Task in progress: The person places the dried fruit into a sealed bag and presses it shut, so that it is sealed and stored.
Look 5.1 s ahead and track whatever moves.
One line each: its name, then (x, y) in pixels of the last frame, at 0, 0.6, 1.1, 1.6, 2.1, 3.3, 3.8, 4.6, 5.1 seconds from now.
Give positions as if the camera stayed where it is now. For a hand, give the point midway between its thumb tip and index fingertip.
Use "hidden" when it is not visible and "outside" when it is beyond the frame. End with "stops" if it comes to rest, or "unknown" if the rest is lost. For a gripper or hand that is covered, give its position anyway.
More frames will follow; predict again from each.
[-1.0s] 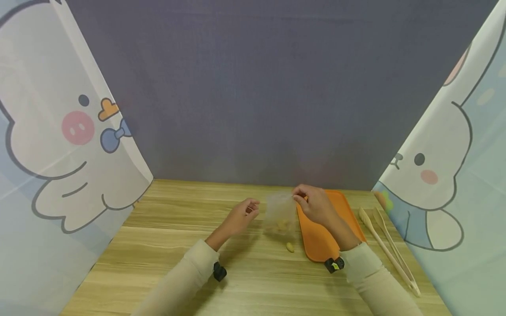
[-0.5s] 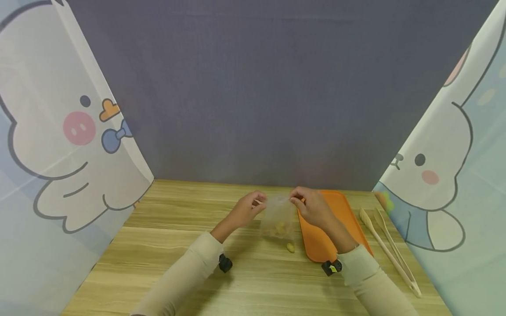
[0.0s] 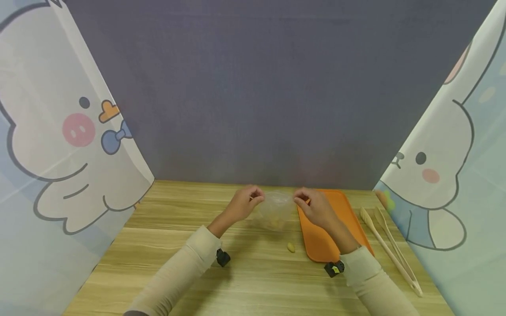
clear zip bag of dried fruit: (276, 213) (274, 206) (278, 202) (276, 203) (276, 204) (279, 213) (279, 215) stops
left hand: (264, 201) (269, 192) (274, 187) (264, 183) (266, 186) (263, 193) (263, 195) (267, 199) (269, 201)
right hand: (294, 202) (286, 220) (281, 230) (286, 233) (287, 232) (297, 199) (297, 201) stops

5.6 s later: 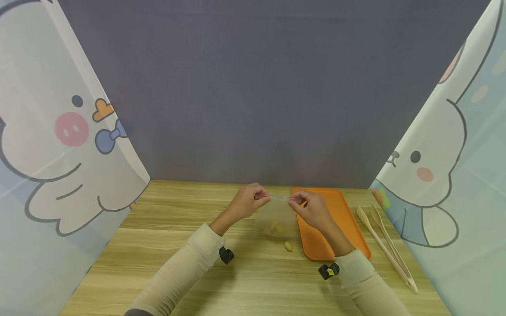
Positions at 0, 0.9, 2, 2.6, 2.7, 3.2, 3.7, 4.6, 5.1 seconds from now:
left hand: (269, 202) (273, 204) (279, 207) (277, 206) (274, 205) (266, 202) (267, 202) (266, 202) (258, 199)
right hand: (290, 204) (285, 205) (282, 207) (282, 205) (283, 205) (286, 204) (281, 205) (278, 205) (294, 209)

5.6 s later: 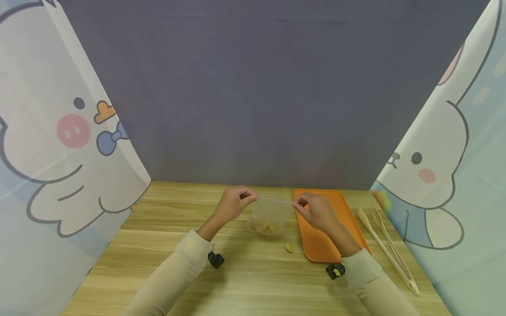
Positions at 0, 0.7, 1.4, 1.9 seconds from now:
clear zip bag of dried fruit: (270, 218) (266, 233) (266, 231) (265, 229)
left hand: (256, 202) (250, 218) (251, 211) (253, 209)
right hand: (294, 210) (289, 223) (286, 214) (282, 213)

